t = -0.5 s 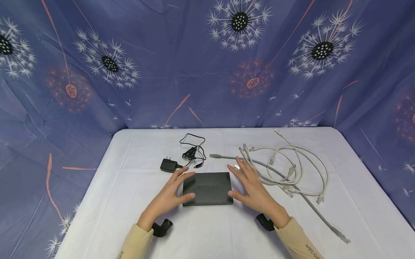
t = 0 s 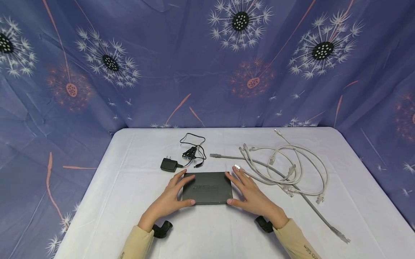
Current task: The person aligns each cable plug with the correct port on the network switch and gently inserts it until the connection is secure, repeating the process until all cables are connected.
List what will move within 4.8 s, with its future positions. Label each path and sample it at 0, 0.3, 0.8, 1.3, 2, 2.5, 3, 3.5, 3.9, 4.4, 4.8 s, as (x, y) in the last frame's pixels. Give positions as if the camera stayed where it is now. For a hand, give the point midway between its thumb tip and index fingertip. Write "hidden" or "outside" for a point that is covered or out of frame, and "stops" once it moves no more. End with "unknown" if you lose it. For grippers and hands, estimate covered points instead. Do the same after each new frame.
dark grey network switch: (207, 189) (208, 188) (207, 188) (207, 188) (211, 186) (212, 180) (212, 177) (213, 169) (214, 167) (209, 166) (205, 166)
left hand: (198, 189) (197, 190) (198, 191) (197, 190) (199, 185) (198, 175) (198, 171) (197, 168) (198, 168) (202, 166) (196, 163)
right hand: (231, 188) (230, 188) (229, 189) (227, 189) (233, 187) (235, 184) (235, 183) (236, 179) (233, 179) (228, 180) (229, 182)

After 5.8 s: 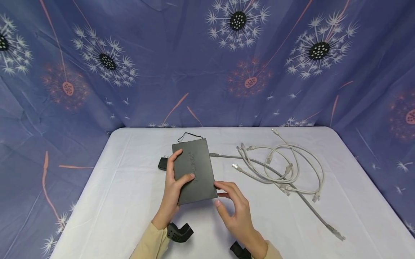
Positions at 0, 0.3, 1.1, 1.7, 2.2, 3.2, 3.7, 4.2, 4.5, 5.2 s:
dark grey network switch: (195, 171) (193, 172) (178, 174) (173, 176) (173, 178) (174, 180) (174, 180) (176, 181) (177, 182) (182, 183)
black power adapter with cord: (187, 134) (187, 134) (187, 134) (187, 134) (187, 134) (187, 134) (191, 150) stops
left hand: (190, 163) (189, 164) (174, 165) (169, 168) (169, 170) (169, 171) (170, 171) (172, 172) (174, 173) (180, 174)
right hand: (219, 193) (218, 188) (222, 170) (217, 164) (213, 162) (207, 163) (205, 163) (208, 160) (212, 159) (226, 158)

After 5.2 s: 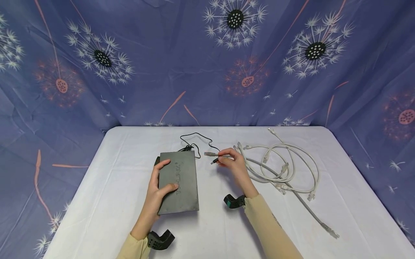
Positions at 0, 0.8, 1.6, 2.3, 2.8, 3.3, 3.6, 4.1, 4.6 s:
dark grey network switch: (178, 182) (183, 184) (189, 186) (192, 186) stops
left hand: (176, 173) (182, 175) (187, 176) (190, 176) stops

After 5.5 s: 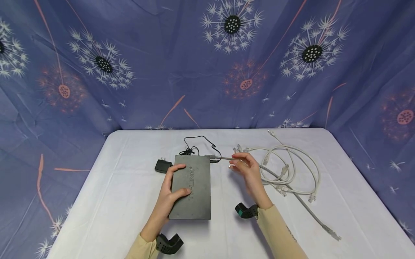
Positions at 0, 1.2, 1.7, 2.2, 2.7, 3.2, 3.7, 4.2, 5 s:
white ethernet cable: (265, 181) (265, 181) (270, 182) stops
right hand: (237, 159) (247, 157) (246, 158) (246, 158) (247, 156) (247, 155) (247, 155) (242, 155) (237, 161)

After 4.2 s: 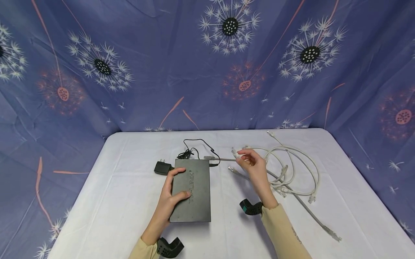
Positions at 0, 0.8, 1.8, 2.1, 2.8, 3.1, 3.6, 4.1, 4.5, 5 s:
right hand: (241, 157) (236, 162) (228, 170) (226, 171) (227, 171) (226, 172) (227, 172) (225, 174) stops

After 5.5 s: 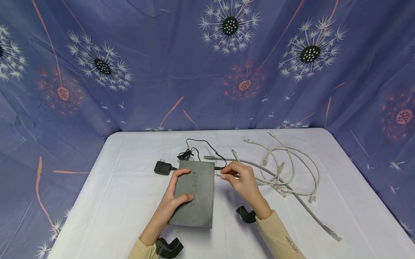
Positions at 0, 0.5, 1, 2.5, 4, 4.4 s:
right hand: (225, 176) (224, 176) (224, 175) (252, 169) (296, 183) (295, 185)

